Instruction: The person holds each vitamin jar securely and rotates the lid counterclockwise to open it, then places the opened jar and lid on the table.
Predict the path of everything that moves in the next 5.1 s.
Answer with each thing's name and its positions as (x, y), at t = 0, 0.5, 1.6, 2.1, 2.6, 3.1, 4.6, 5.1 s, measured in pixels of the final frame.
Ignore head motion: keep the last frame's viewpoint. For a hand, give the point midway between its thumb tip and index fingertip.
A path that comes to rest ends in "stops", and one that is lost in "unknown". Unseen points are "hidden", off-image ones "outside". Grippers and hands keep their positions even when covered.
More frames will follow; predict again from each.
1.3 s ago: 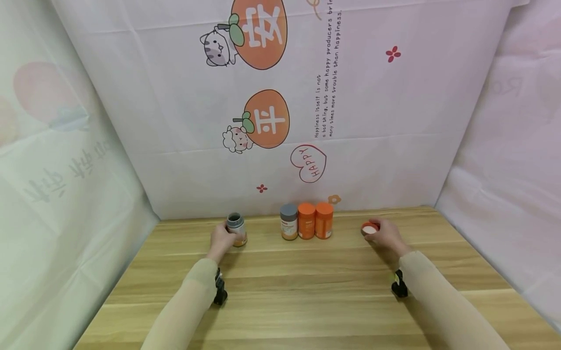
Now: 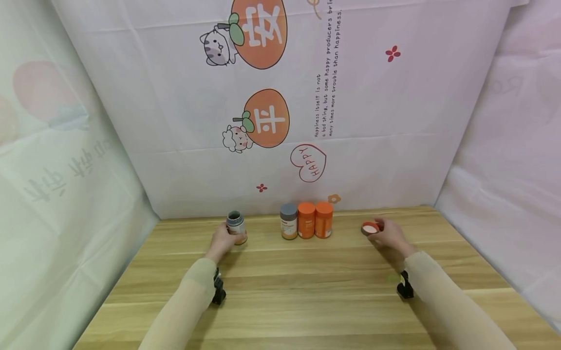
left hand: (244, 231) (238, 232) (245, 242) (255, 241) (264, 241) (271, 237) (293, 228) (295, 225)
right hand: (377, 228) (383, 231) (388, 240) (380, 248) (368, 250) (356, 249) (342, 249) unknown

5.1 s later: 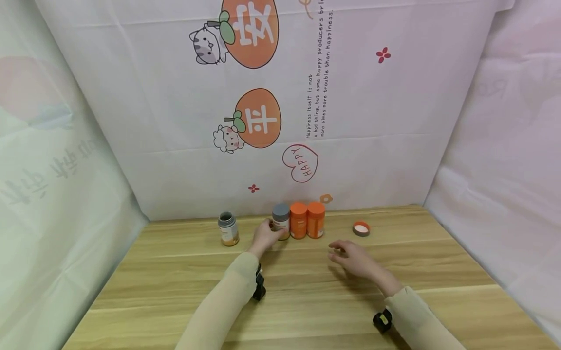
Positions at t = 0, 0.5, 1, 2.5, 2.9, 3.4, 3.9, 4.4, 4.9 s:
gray vitamin jar with white label: (281, 227) (281, 227) (281, 228) (275, 233) (277, 235) (280, 241) (282, 247) (287, 255) (291, 260)
gray lid with orange interior: (280, 210) (280, 211) (281, 212) (281, 219) (285, 223) (290, 230) (293, 236) (298, 244) (302, 249)
left hand: (287, 226) (287, 225) (288, 226) (280, 236) (283, 239) (286, 246) (288, 251) (293, 259) (298, 265)

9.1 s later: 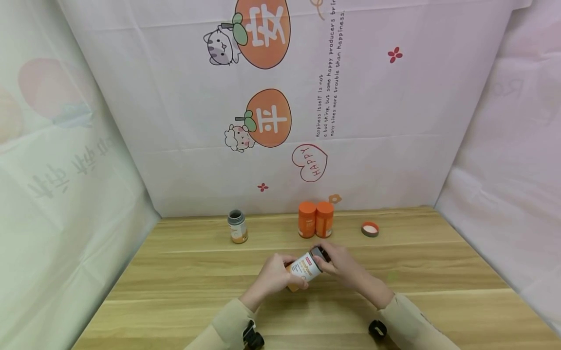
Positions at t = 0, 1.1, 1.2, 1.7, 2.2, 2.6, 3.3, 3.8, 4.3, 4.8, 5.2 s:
left hand: (312, 276) (309, 271) stops

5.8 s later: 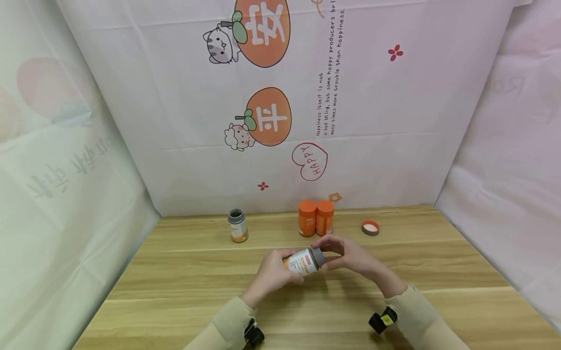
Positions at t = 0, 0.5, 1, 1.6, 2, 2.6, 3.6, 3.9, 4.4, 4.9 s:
right hand: (324, 256) (321, 249) (323, 242) (322, 245) (323, 246) (323, 250) (323, 241) (323, 242) (324, 243) (323, 248)

